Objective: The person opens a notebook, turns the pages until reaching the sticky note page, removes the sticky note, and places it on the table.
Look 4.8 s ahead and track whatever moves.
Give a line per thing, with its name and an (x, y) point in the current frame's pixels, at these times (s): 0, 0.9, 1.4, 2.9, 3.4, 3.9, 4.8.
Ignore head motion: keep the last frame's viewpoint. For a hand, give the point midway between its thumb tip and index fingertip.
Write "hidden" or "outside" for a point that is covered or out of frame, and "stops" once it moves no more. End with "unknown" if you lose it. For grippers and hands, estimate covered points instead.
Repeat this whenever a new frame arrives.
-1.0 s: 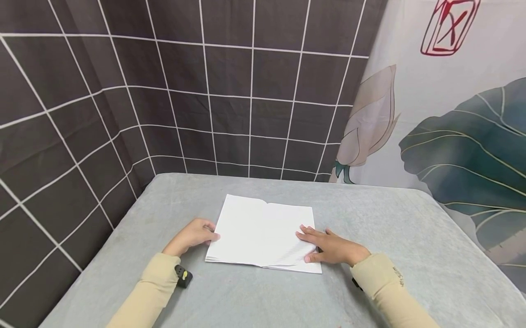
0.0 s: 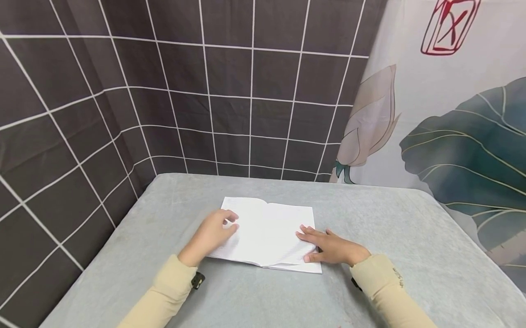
left hand: (240, 224) (290, 255) (291, 258) (285, 254) (272, 245) (258, 223) (245, 214)

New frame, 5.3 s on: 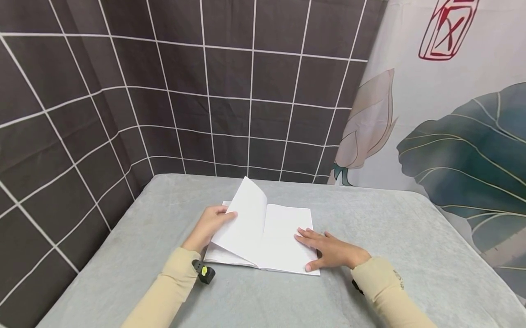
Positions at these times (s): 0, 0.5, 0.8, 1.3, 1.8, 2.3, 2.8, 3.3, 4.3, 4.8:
left hand: (238, 214) (230, 215) (226, 218) (223, 223) (221, 224) (221, 225) (222, 224) (229, 219) (288, 254) (291, 261)

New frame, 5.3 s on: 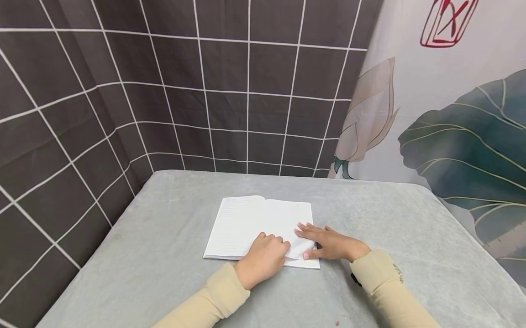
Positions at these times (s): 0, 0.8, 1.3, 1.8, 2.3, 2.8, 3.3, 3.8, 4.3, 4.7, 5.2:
left hand: (288, 254) (288, 254) (289, 253) (286, 249) (286, 248) (277, 245) (268, 238) (257, 221) (245, 212) (239, 211) (230, 214)

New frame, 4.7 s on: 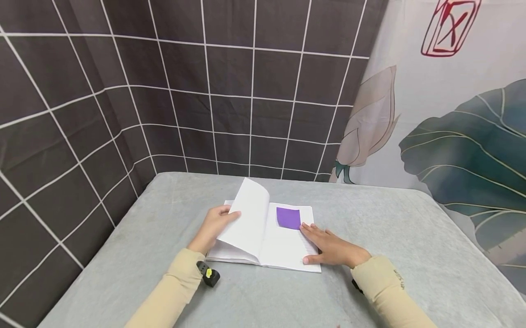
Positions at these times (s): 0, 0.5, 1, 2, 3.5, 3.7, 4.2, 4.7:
left hand: (241, 213) (232, 216) (227, 220) (225, 230) stops

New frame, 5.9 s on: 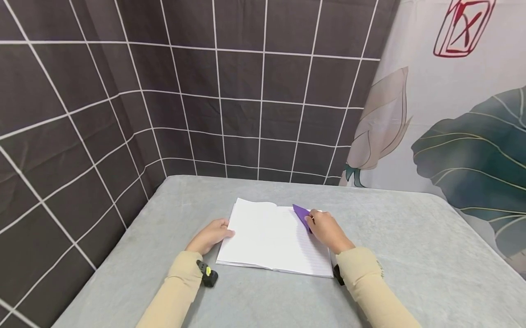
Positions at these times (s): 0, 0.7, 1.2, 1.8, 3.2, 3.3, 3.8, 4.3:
purple sticky note: (302, 216) (307, 214) (311, 212) (315, 210) (327, 212) (328, 213) (339, 216) (343, 217)
right hand: (312, 220) (318, 218) (323, 217) (329, 215) (340, 217) (341, 219) (352, 222) (359, 223)

